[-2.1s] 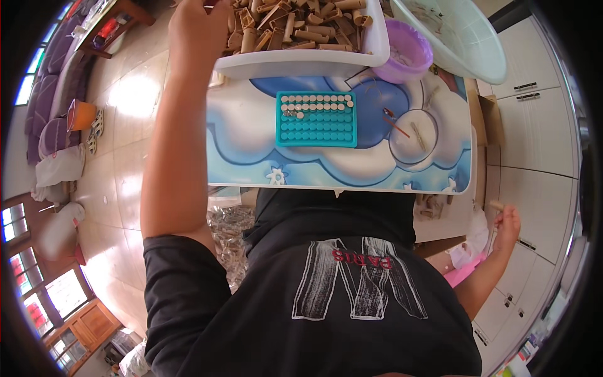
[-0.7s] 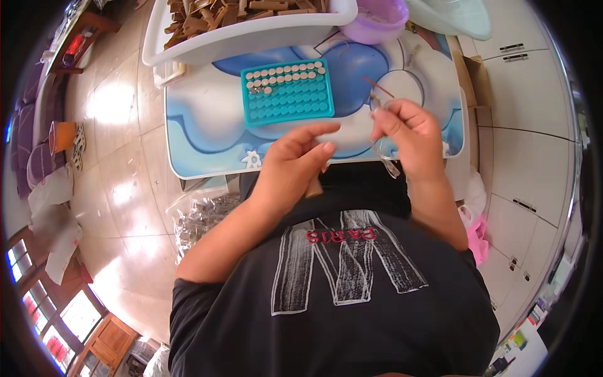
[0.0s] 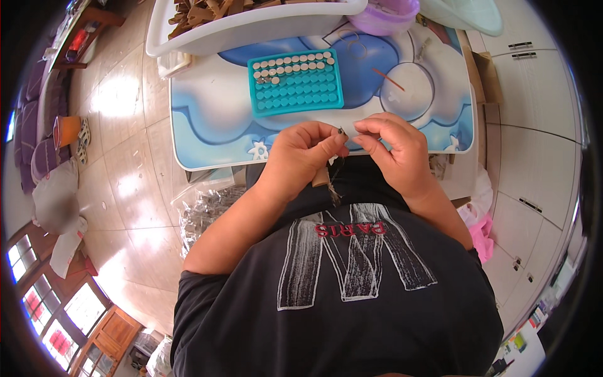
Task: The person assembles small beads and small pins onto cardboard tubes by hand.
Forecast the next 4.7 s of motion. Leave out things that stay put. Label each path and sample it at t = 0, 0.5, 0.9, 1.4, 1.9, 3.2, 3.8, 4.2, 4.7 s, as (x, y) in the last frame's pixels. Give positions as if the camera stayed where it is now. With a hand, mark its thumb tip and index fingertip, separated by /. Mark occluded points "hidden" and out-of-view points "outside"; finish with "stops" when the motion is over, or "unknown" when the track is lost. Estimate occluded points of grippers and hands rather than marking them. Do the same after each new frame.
brown half-tube casing base: (320, 175) (317, 176) (316, 178) (319, 181) hidden (343, 153) (342, 153) (318, 125) (309, 117)
wire bundle with small circuit board: (334, 193) (325, 194) (325, 195) (324, 197) (366, 183) (326, 201) (314, 194) (314, 177) (310, 165)
left hand: (339, 136)/(343, 138) (342, 138)/(343, 145) (339, 142)/(342, 147) (342, 147)/(344, 150) (352, 183)/(353, 180) (331, 136)/(344, 123) (335, 136)/(345, 125) (305, 112)/(313, 101) (294, 105)/(300, 94)
right hand: (359, 137)/(364, 127) (356, 151)/(356, 128) (357, 153)/(360, 122) (361, 142)/(362, 135) (378, 111)/(382, 111) (354, 134)/(354, 133) (350, 133)/(353, 129) (341, 152)/(343, 147) (337, 168)/(336, 160)

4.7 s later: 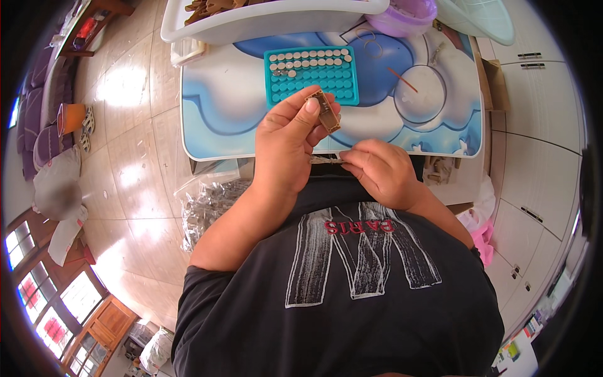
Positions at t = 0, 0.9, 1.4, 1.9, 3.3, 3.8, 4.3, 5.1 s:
brown half-tube casing base: (325, 112) (329, 116) (334, 119) (332, 119) (324, 120) (324, 122) (332, 137) (286, 120)
wire bundle with small circuit board: (328, 158) (331, 187) (328, 173) (327, 170) hidden (324, 168) (324, 167) (295, 156)
left hand: (311, 99)/(317, 89) (322, 105)/(324, 92) (328, 113)/(328, 95) (325, 111)/(323, 96) (318, 108)/(317, 98) (316, 111)/(317, 101) (324, 126)/(332, 113) (273, 110)/(283, 100)
right hand: (349, 165)/(350, 156) (344, 167)/(344, 176) (334, 160)/(354, 142) (334, 152)/(348, 138) (337, 149)/(338, 132) (326, 156)/(330, 135) (340, 127)/(340, 117) (305, 76)/(305, 72)

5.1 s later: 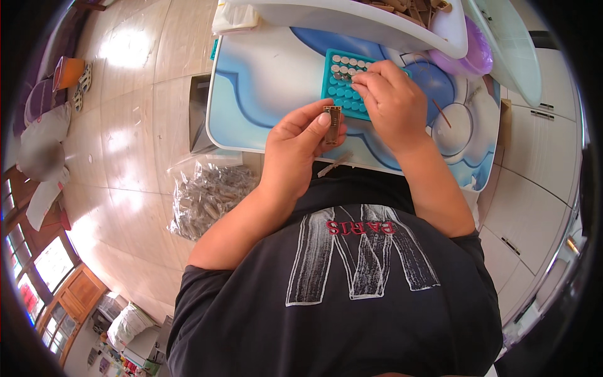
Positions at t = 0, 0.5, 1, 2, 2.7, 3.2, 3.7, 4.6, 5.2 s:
small silver button cell: (354, 80) (334, 116) hidden hidden hidden hidden hidden hidden hidden
small silver button cell: (346, 77) (346, 77) (346, 74) (336, 109) hidden hidden hidden hidden hidden
small silver button cell: hidden hidden hidden hidden hidden (341, 69) (339, 88) (334, 110) hidden
right hand: (359, 86)/(362, 82) (340, 120)/(348, 116) (355, 80)/(353, 72) (343, 113)/(351, 109) (349, 80)/(343, 71) (349, 82)/(349, 73) (345, 92)/(347, 83) (341, 114)/(345, 108) (342, 128)/(341, 116)

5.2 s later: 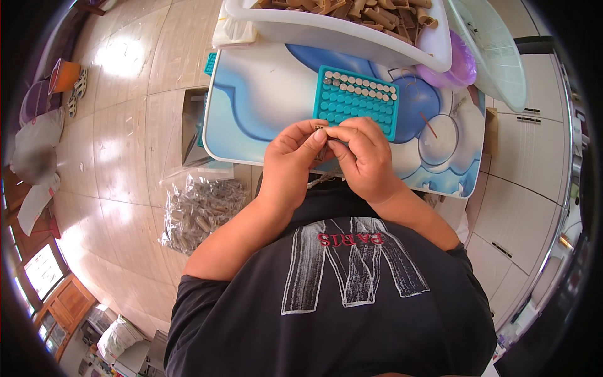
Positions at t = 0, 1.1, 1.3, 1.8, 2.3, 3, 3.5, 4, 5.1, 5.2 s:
brown half-tube casing base: (322, 143) (329, 141) (327, 143) (327, 137) (345, 150) (354, 164) (361, 163) (384, 171) (376, 169) (371, 168)
brown half-tube casing cover: hidden hidden hidden hidden (359, 148) (363, 165) (366, 160) (386, 167) (371, 169) (375, 167)
wire bundle with small circuit board: (323, 179) (329, 174) (328, 176) (329, 177) (342, 189) (344, 200) hidden hidden (350, 211) (354, 211)
left hand: (317, 130)/(324, 124) (327, 128)/(335, 124) (323, 128)/(332, 124) (323, 121)/(334, 120) (344, 132)/(355, 134) (349, 133)/(372, 144) (369, 159)/(373, 145) (376, 180)/(374, 165) (366, 154)/(383, 163) (368, 152)/(383, 159)
right hand: (333, 141)/(333, 130) outside outside outside (362, 165)/(372, 142) (355, 185)/(373, 147) (358, 186)/(374, 147) (400, 172)/(399, 154) (393, 178)/(402, 154) (378, 188)/(398, 153)

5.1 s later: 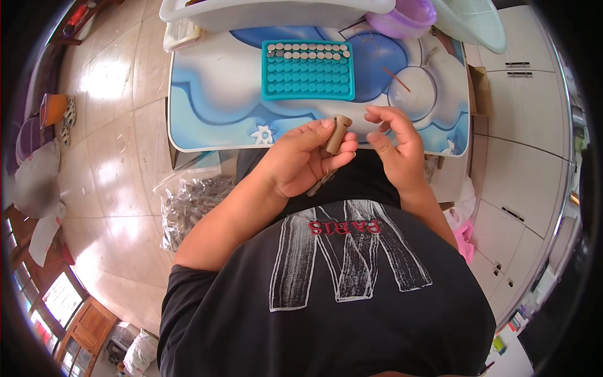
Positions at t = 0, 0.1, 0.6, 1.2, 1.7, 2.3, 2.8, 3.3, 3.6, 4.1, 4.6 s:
brown half-tube casing base: (342, 134) (336, 133) (344, 139) (347, 149) (342, 144) (344, 141) (342, 145) (343, 143) (343, 140) (343, 137) (340, 132)
brown half-tube casing cover: (336, 135) (340, 131) (347, 139) (348, 149) (343, 144) (346, 141) (343, 145) (344, 143) (345, 139) (350, 134) (428, 100)
wire bundle with small circuit board: (320, 183) (324, 182) (349, 184) (350, 189) (350, 187) (345, 185) (353, 187) (356, 186) (358, 185) (349, 182) (342, 178)
left hand: (327, 119)/(349, 126) (328, 117)/(348, 122) (337, 128)/(350, 125) (345, 146)/(351, 132) (343, 138)/(351, 127) (340, 143)/(351, 129) (346, 147)/(353, 131) (343, 142)/(352, 126) (342, 134)/(354, 126) (339, 129)/(355, 123) (333, 125)/(349, 113)
right hand: (361, 140)/(368, 113) (346, 153)/(359, 111) (348, 163)/(354, 118) (353, 172)/(355, 126) (348, 167)/(353, 123) (348, 165)/(356, 120) (346, 166)/(354, 124) (348, 165)/(354, 123) (344, 161)/(355, 120) (346, 156)/(359, 115) (421, 107)/(439, 87)

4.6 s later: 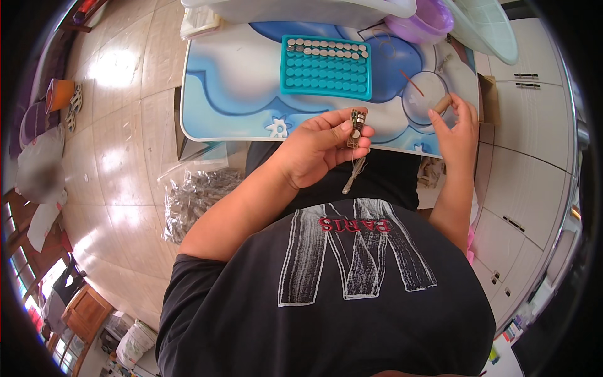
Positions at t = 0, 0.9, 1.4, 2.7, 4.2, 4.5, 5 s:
brown half-tube casing base: (355, 130) (357, 123) (358, 123) (359, 129) (345, 126) stops
brown half-tube casing cover: (441, 106) (439, 107) (439, 107) (439, 107) (436, 107) (368, 124) (354, 123)
wire bundle with small circuit board: (354, 175) (367, 168) (373, 167) (363, 168) (348, 171) stops
left hand: (349, 123)/(365, 113) (352, 119)/(359, 105) (354, 120)/(359, 106) (353, 121)/(365, 113) (347, 108)/(357, 110) (345, 105)/(359, 109) (337, 100)/(361, 105)
right hand: (433, 112)/(451, 94) (364, 130)/(372, 120) (366, 131)/(372, 122) (378, 117)/(383, 113) (426, 117)/(446, 96) (366, 144)/(378, 98) (356, 144)/(363, 97)

